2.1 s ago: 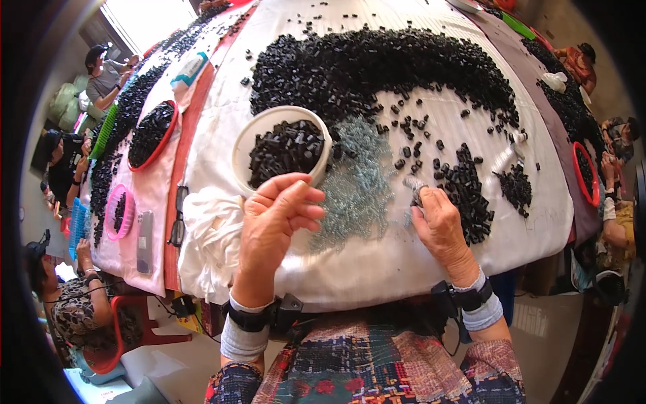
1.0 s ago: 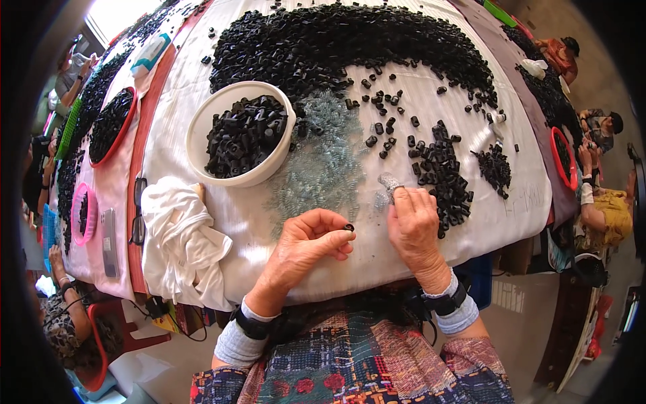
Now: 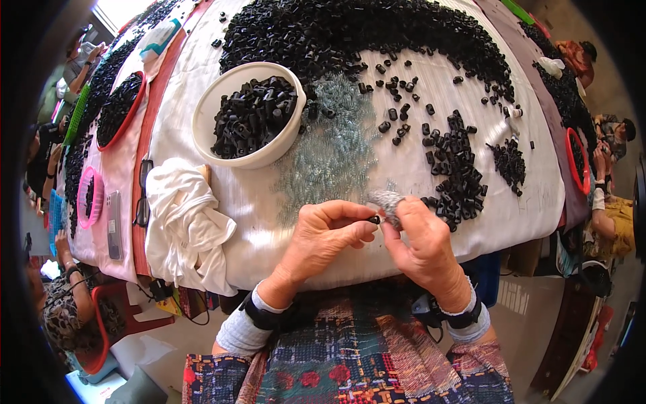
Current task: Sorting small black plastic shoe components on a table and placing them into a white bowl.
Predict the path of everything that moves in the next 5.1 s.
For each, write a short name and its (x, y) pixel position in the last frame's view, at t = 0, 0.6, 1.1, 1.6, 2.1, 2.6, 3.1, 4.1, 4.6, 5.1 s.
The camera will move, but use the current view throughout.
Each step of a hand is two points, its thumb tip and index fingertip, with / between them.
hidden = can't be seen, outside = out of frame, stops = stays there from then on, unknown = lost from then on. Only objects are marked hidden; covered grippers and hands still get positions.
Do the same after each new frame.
small black plastic cylinder: (374, 219) (374, 214) (374, 215) (369, 216) (371, 214) (372, 214) (368, 208) (369, 210) (370, 209) (372, 217)
small black plastic insert: hidden hidden hidden hidden (399, 142) (390, 169) (379, 202) hidden hidden hidden
left hand: (371, 229)/(371, 218) (371, 223)/(373, 210) (371, 224)/(371, 213) (367, 222)/(370, 212) (368, 221)/(371, 211) (369, 223)/(372, 213) (365, 215)/(368, 206) (366, 218)/(368, 210) (364, 217)/(366, 213) (367, 222)/(370, 219)
right hand: (390, 230)/(386, 211) (389, 217)/(391, 202) (390, 226)/(390, 210) (389, 229)/(383, 207) (410, 150)/(402, 133) (409, 169)/(403, 150) (384, 207)/(385, 189) (381, 213)/(383, 204) (374, 225)/(386, 200) (367, 232)/(379, 213)

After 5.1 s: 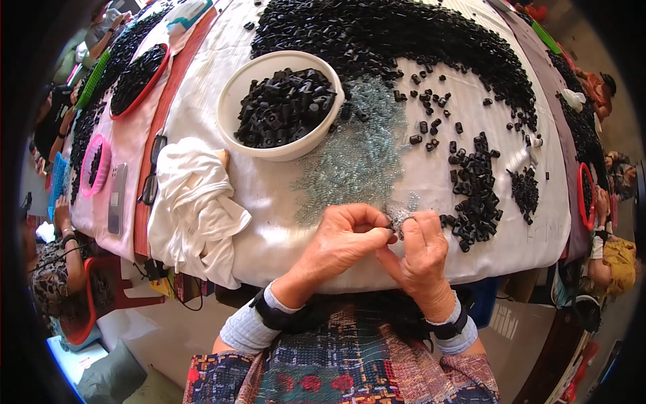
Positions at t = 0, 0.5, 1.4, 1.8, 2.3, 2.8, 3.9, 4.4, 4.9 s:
right hand: (384, 242)/(400, 225) (384, 246)/(400, 232) (382, 237)/(400, 225) (385, 235)/(400, 224) (384, 233)/(399, 222) (379, 234)/(398, 228) (379, 233)/(397, 227) (378, 234)/(394, 226) (395, 233)/(403, 219)

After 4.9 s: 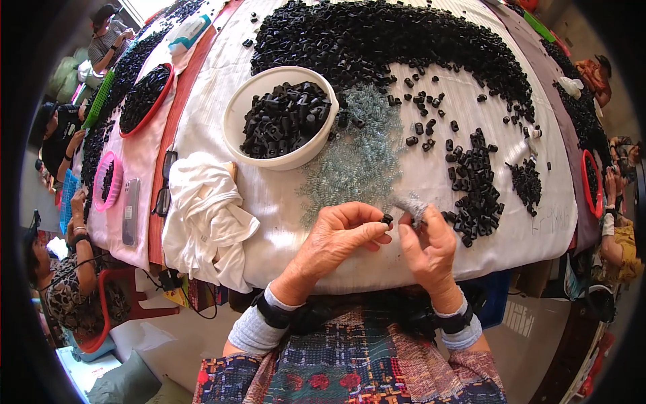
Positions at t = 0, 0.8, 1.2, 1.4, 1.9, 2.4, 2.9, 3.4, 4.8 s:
left hand: (383, 226)/(386, 222) (384, 228)/(385, 220) (387, 229)/(388, 226) (388, 226)/(387, 222) (387, 222)/(387, 214) (383, 217)/(382, 210) (382, 219)/(381, 210) (381, 219)/(382, 211) (373, 217)/(378, 216)
right hand: (396, 232)/(403, 218) (392, 218)/(395, 207) (396, 216)/(395, 204) (393, 214)/(393, 202) (397, 213)/(398, 201) (397, 209)/(396, 194) (397, 216)/(398, 203) (394, 216)/(395, 203) (377, 227)/(398, 213)

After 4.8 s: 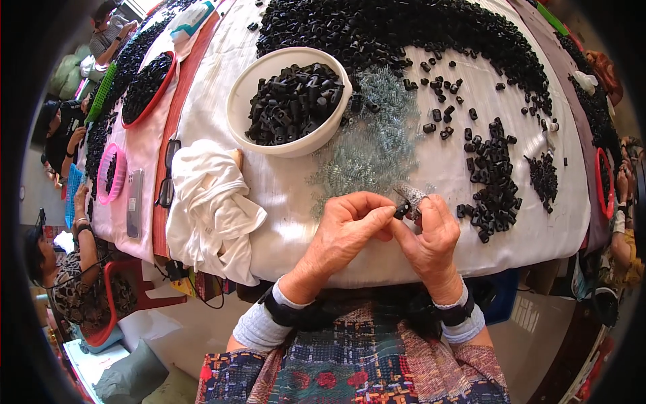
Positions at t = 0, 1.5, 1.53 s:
left hand: (388, 209)/(393, 208) (401, 216)/(400, 211) (401, 216)/(400, 210)
right hand: (392, 219)/(415, 205) (411, 206)/(412, 193) (410, 206)/(412, 193)

